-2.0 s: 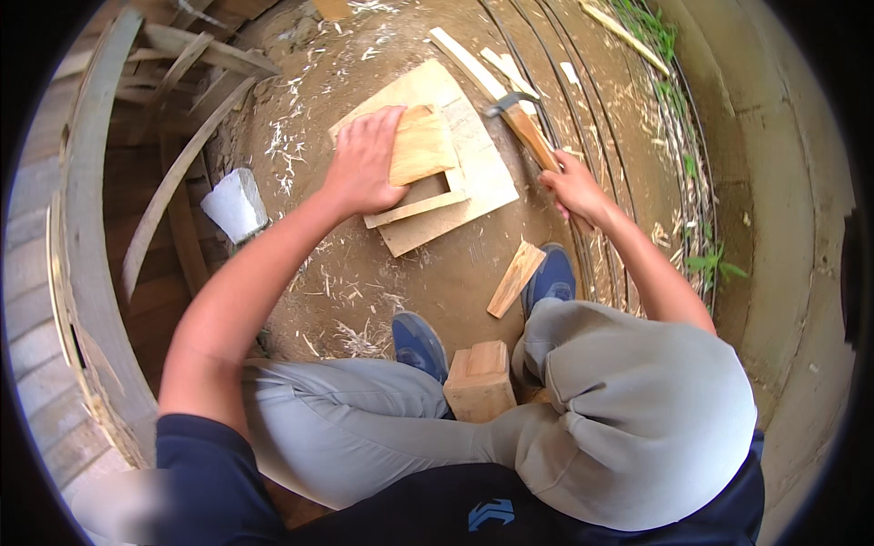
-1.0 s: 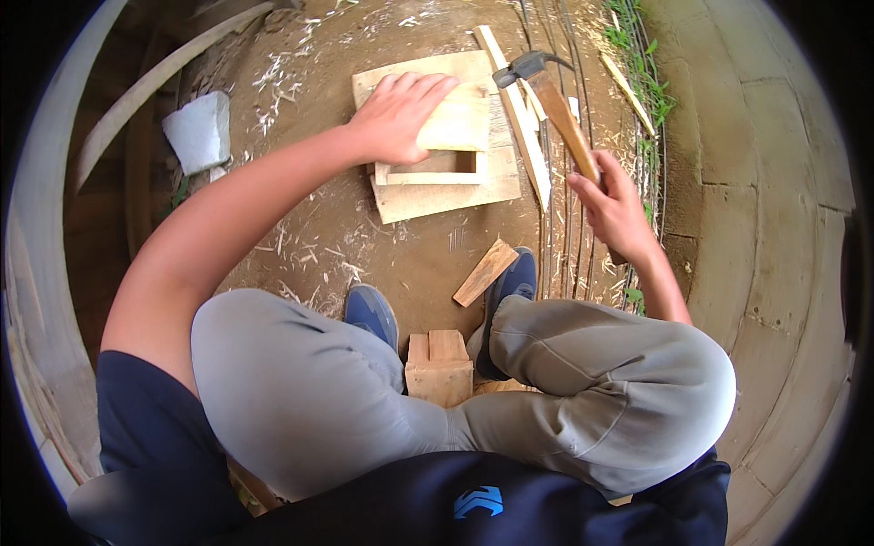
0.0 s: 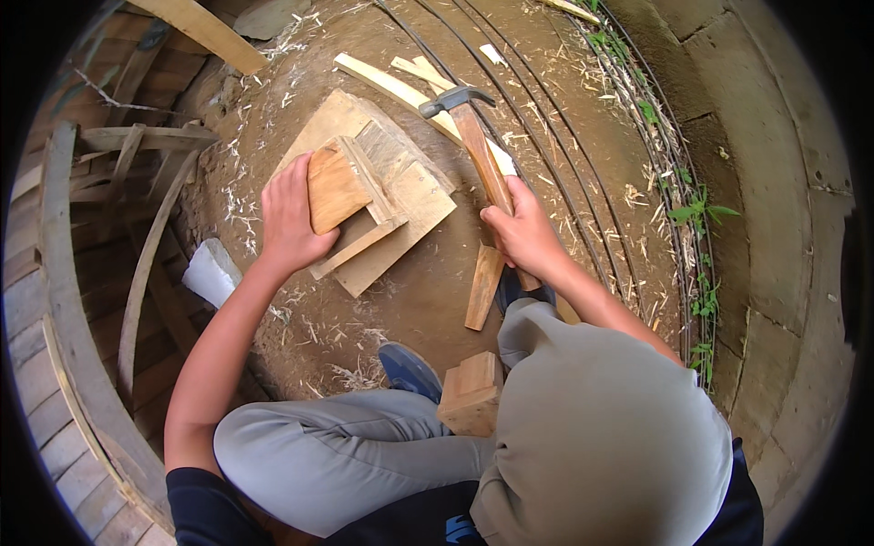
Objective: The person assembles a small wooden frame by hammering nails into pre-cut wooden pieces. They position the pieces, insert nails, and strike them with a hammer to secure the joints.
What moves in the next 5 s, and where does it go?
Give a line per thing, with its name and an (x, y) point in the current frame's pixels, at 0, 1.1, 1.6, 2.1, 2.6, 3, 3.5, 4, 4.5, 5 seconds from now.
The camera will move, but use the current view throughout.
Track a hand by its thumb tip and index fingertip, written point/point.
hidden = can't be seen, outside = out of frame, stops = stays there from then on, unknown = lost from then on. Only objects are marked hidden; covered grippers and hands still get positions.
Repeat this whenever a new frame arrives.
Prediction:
claw hammer with wooden handle: (483, 161) (443, 82) (374, 130) (357, 118) (352, 96) (325, 34) (350, 101) (331, 34) (358, 98) (375, 119)
small flat wooden board: (329, 188) (339, 189) (348, 178) (351, 174) (350, 177) (351, 177) (348, 184) (351, 181) stops
left hand: (329, 224)/(309, 151) (352, 218)/(317, 148) (361, 202)/(320, 141) (357, 201)/(323, 138) (356, 202)/(321, 141) stops
right hand: (487, 211)/(488, 193) (488, 138)/(496, 117) (431, 150)/(432, 116) (419, 146)/(433, 128) (393, 124)/(422, 113) (335, 56)/(397, 48) (343, 86)/(393, 62) (349, 58)/(403, 53) (384, 95)/(434, 89) (392, 111)/(434, 100)

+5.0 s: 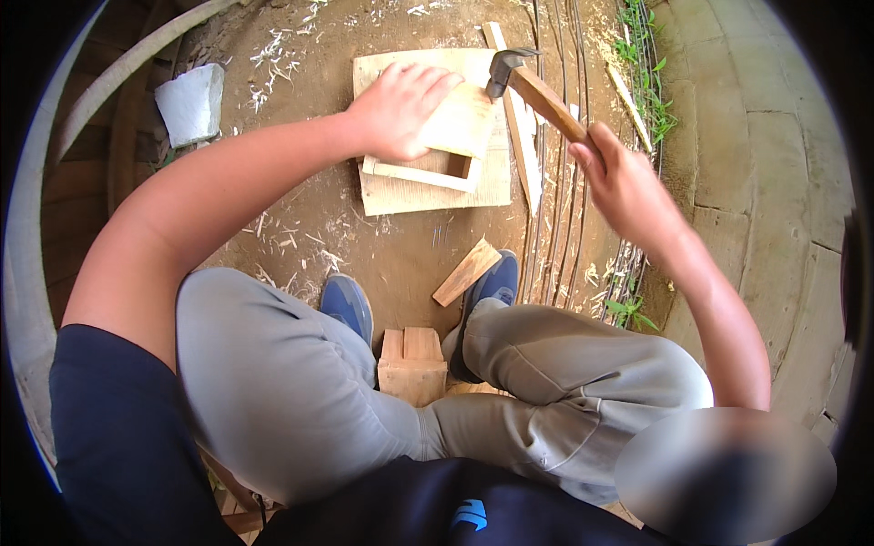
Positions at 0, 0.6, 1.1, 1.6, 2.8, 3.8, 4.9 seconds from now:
claw hammer with wooden handle: (556, 112) (559, 109) (597, 50) (583, 66) (566, 130) (538, 112) (482, 58)
small flat wooden board: (445, 120) (449, 120) (442, 122) (436, 119) (425, 115) (443, 123) (422, 93)
left hand: (419, 132)/(456, 71) (418, 133)/(453, 73) (415, 135)/(452, 76) (418, 136)/(452, 77) (397, 141)/(448, 79) (421, 136)/(457, 76) (419, 121)/(410, 56)
right hand: (585, 125)/(596, 138) (587, 120)/(598, 134) (594, 99)/(600, 115) (613, 103)/(609, 127) (558, 177)/(563, 156) (572, 185)/(572, 133) (533, 110)/(521, 78)

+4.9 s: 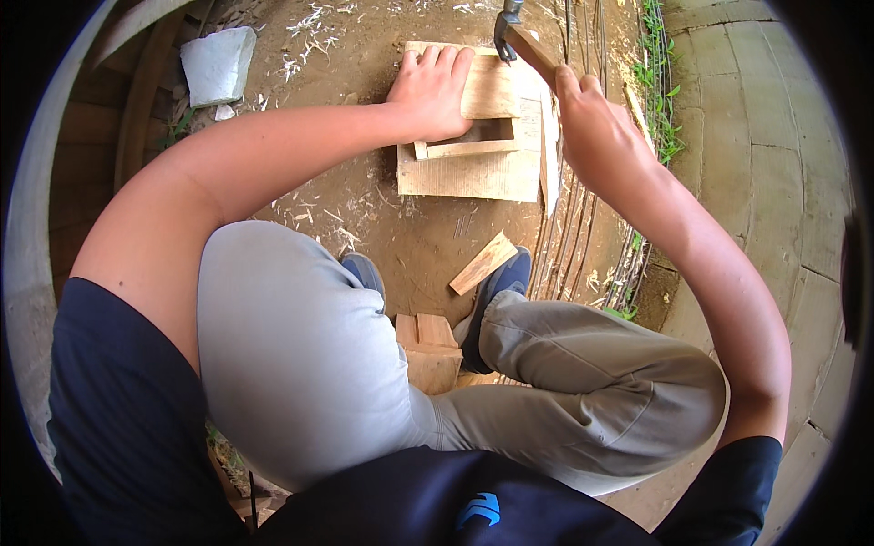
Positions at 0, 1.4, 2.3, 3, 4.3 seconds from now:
claw hammer with wooden handle: (544, 63) (583, 23) (528, 35) (533, 33) (541, 42)
right hand: (582, 117)/(575, 88) (635, 51)/(631, 37) outside outside outside

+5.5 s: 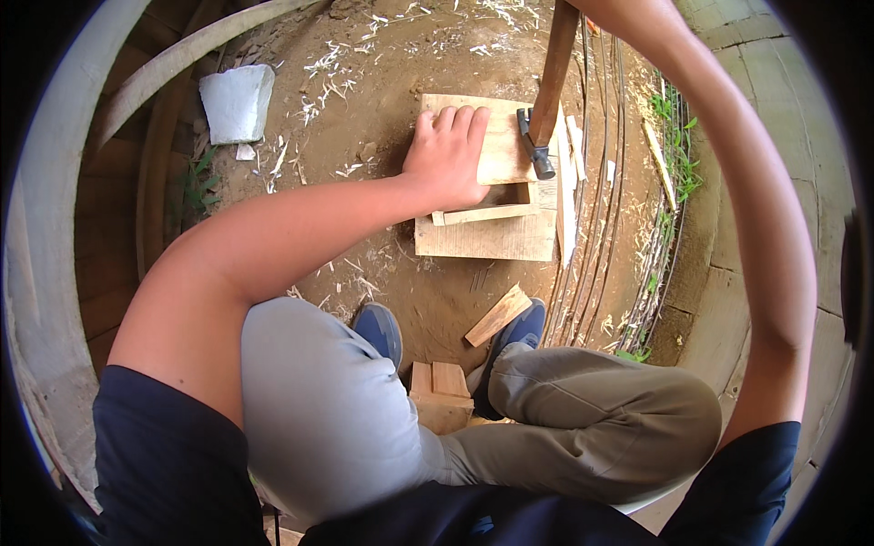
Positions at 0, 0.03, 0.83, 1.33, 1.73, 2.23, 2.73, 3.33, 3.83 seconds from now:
claw hammer with wooden handle: (553, 75) (556, 76) (559, 107) (582, 141) (602, 188) (621, 197) (646, 229) (640, 232) (637, 233)
small flat wooden board: (489, 147) (491, 147) (490, 154) (487, 152) (486, 152) (490, 153) (482, 136) (455, 82) (467, 108)
left hand: (478, 181)/(481, 111) (478, 181)/(482, 111) (471, 177)/(477, 112) (471, 179)/(475, 112) (477, 181)/(478, 109) (489, 186)/(479, 109) (483, 175)/(471, 97) (458, 85)/(467, 72) (464, 107)/(482, 94)
right hand: outside outside outside/(619, 1) (674, 93)/(674, 135) (703, 245)/(694, 256) (735, 247)/(720, 262) (731, 273)/(716, 284) (723, 276)/(708, 286) (717, 271)/(699, 283)

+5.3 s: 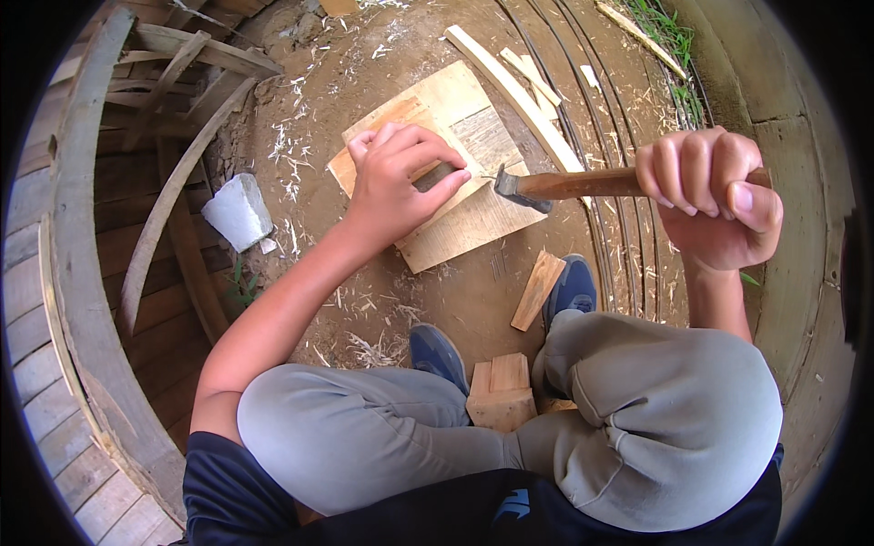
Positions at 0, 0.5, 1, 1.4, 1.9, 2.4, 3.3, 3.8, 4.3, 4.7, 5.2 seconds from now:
claw hammer with wooden handle: (594, 183) (595, 185) (591, 166) (573, 171) (616, 211) (620, 205) (559, 265) (598, 263) (592, 258) stops
small bent nail: (485, 176) (490, 177) (497, 177) (504, 178) hidden hidden hidden hidden hidden hidden hidden
left hand: (459, 178)/(458, 164) (473, 181)/(474, 179) (486, 188)/(480, 154) (488, 185)/(486, 159) (284, 147)/(288, 147) (263, 192)/(247, 192) (358, 237)/(347, 245) (421, 322)/(399, 318) (423, 316)/(398, 312) stops
right hand: (746, 196)/(729, 209) (764, 197)/(750, 214) (529, 174)/(524, 151) (526, 180)/(515, 168) (568, 168)/(552, 143) (573, 164)/(561, 148) (550, 265)/(546, 264) (518, 260)/(506, 253) (512, 262)/(503, 255) (509, 277)/(495, 268) (516, 279)/(510, 271)

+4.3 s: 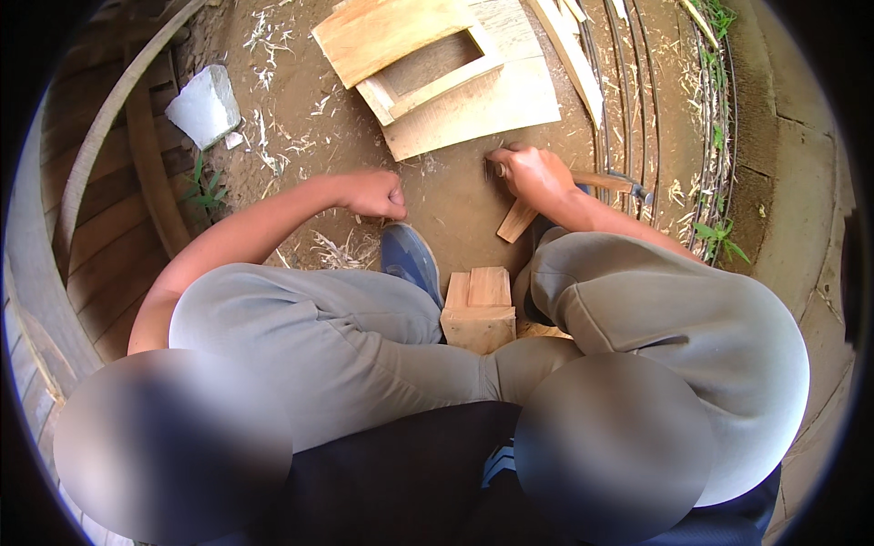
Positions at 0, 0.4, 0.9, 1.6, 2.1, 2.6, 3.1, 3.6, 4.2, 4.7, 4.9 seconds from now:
claw hammer with wooden handle: (594, 180) (594, 176) (593, 182) (604, 143) (621, 112) (614, 112) (614, 117) (614, 122) (622, 115) (628, 116) (638, 116)
small flat wooden board: (392, 31) (392, 31) (392, 31) (392, 31) (403, 13) outside (408, 13) (410, 19) (409, 18) (409, 23) (409, 27)
left hand: (399, 215)/(372, 209) (402, 214)/(373, 208) (405, 213)/(376, 208) (464, 226)/(461, 224) (412, 35)/outside (387, 15)/outside (427, 56)/outside (436, 63)/outside (414, 62)/outside (433, 62)/outside (416, 4)/outside
right hand: (506, 167)/(496, 159) (500, 183)/(485, 171) (507, 187)/(502, 178) (588, 155)/(592, 163) (574, 111)/(565, 125) (571, 126)/(575, 128) (573, 127)/(562, 125) (574, 131)/(564, 131) (579, 123)/(569, 125) stops

